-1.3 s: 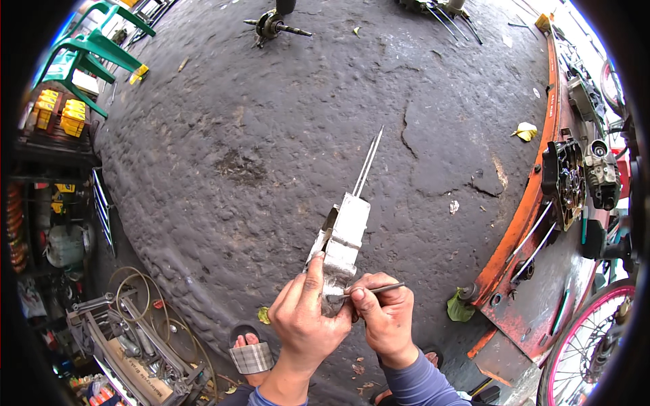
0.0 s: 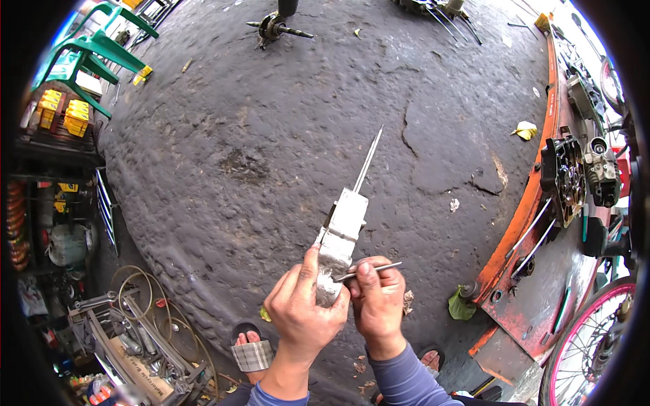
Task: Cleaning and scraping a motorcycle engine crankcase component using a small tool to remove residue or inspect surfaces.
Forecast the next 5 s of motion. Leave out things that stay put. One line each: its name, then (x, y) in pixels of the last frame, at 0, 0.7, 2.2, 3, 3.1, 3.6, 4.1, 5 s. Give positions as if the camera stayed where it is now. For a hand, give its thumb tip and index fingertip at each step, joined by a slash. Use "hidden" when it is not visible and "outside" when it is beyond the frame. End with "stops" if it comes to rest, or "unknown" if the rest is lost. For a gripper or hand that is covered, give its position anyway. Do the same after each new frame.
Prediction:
silver crankcase half with two long studs: (338, 242) (311, 230) (312, 232) (311, 232) (310, 232) (302, 235) (308, 236) (328, 241)
thin metal scraping tool: (370, 270) (346, 243) (306, 258) hidden hidden hidden hidden (337, 253)
left hand: (333, 282)/(316, 242) (295, 264)/(276, 227) (296, 256)/(281, 226) (301, 249)/(288, 220) (301, 250)/(287, 219) (299, 244)/(284, 211) (302, 244)/(291, 210) (324, 254)/(306, 222)
right hand: (360, 263)/(356, 268) (331, 236)/(325, 242) (302, 263)/(309, 259) (306, 254)/(314, 251) (306, 253)/(317, 250) (305, 257)/(310, 247) (310, 244)/(321, 243) (343, 261)/(347, 256)

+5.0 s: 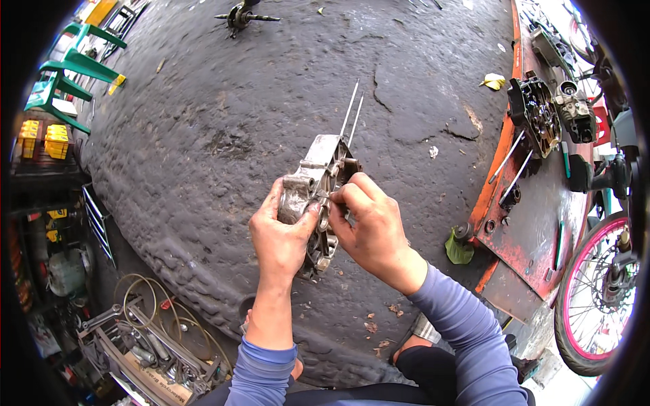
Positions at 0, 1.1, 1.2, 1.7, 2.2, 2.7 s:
silver crankcase half with two long studs: (319, 193) (310, 199) (305, 200) (299, 187) (304, 185) (310, 181)
thin metal scraping tool: (329, 199) (359, 198) (340, 202) (294, 198) (297, 193) (307, 193)
left hand: (317, 204)/(295, 179) (271, 190)/(267, 169) (238, 180)/(265, 171) (239, 189)/(255, 178) (257, 185)/(261, 175) (258, 180)/(262, 166)
right hand: (336, 207)/(338, 200) (364, 202)/(358, 191) (349, 210)/(342, 197) (300, 198)/(298, 188) (305, 187)/(299, 184) (305, 198)/(305, 186)

